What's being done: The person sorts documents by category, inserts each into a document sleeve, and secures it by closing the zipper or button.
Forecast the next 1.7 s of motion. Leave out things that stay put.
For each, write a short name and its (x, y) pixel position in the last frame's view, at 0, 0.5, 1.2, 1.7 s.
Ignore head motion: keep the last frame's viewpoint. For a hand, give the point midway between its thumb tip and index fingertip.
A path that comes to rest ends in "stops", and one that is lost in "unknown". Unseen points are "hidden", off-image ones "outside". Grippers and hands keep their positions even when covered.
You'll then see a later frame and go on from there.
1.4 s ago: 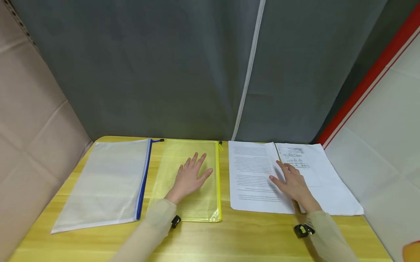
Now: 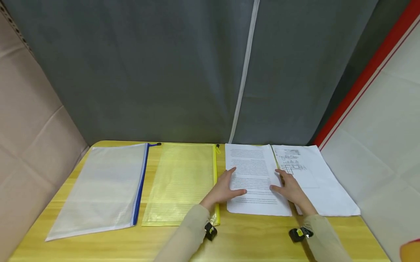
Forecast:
left hand: (241, 179) (234, 178) (229, 181) (223, 179)

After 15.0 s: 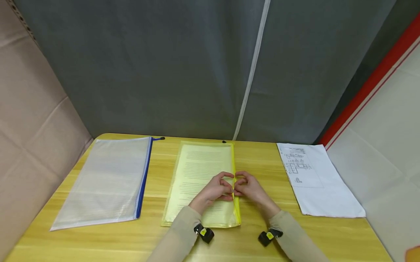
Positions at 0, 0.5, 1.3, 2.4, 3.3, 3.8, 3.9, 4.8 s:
printed text document: (203, 183) (202, 184) (203, 185) (203, 185) (203, 185) (202, 189) (202, 191) (202, 193)
yellow zippered document sleeve: (203, 183) (204, 184) (205, 185) (205, 185) (205, 185) (204, 189) (204, 191) (203, 193)
left hand: (234, 185) (235, 186) (236, 187) (229, 167) (222, 149) (217, 154) (215, 154) (215, 149)
right hand: (235, 182) (235, 182) (245, 181) (251, 183) (252, 184) (252, 185) (252, 185) (248, 183)

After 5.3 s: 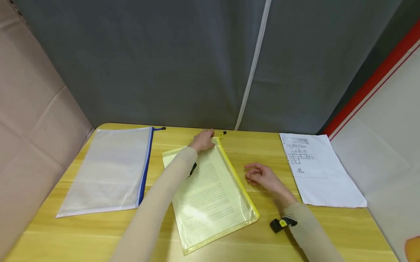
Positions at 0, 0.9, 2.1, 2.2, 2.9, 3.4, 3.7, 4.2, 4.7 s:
left hand: (213, 142) (214, 139) (216, 140) (215, 139) (214, 140) (214, 139) (210, 138) (207, 137) (205, 136)
right hand: (246, 173) (231, 149) (223, 141) (225, 142) (230, 150) (230, 154) (232, 157) (236, 163) (242, 168)

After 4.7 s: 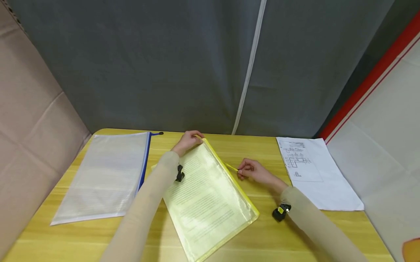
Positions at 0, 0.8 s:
yellow zippered document sleeve: (203, 197) (207, 189)
left hand: (202, 140) (191, 137)
right hand: (239, 172) (255, 178)

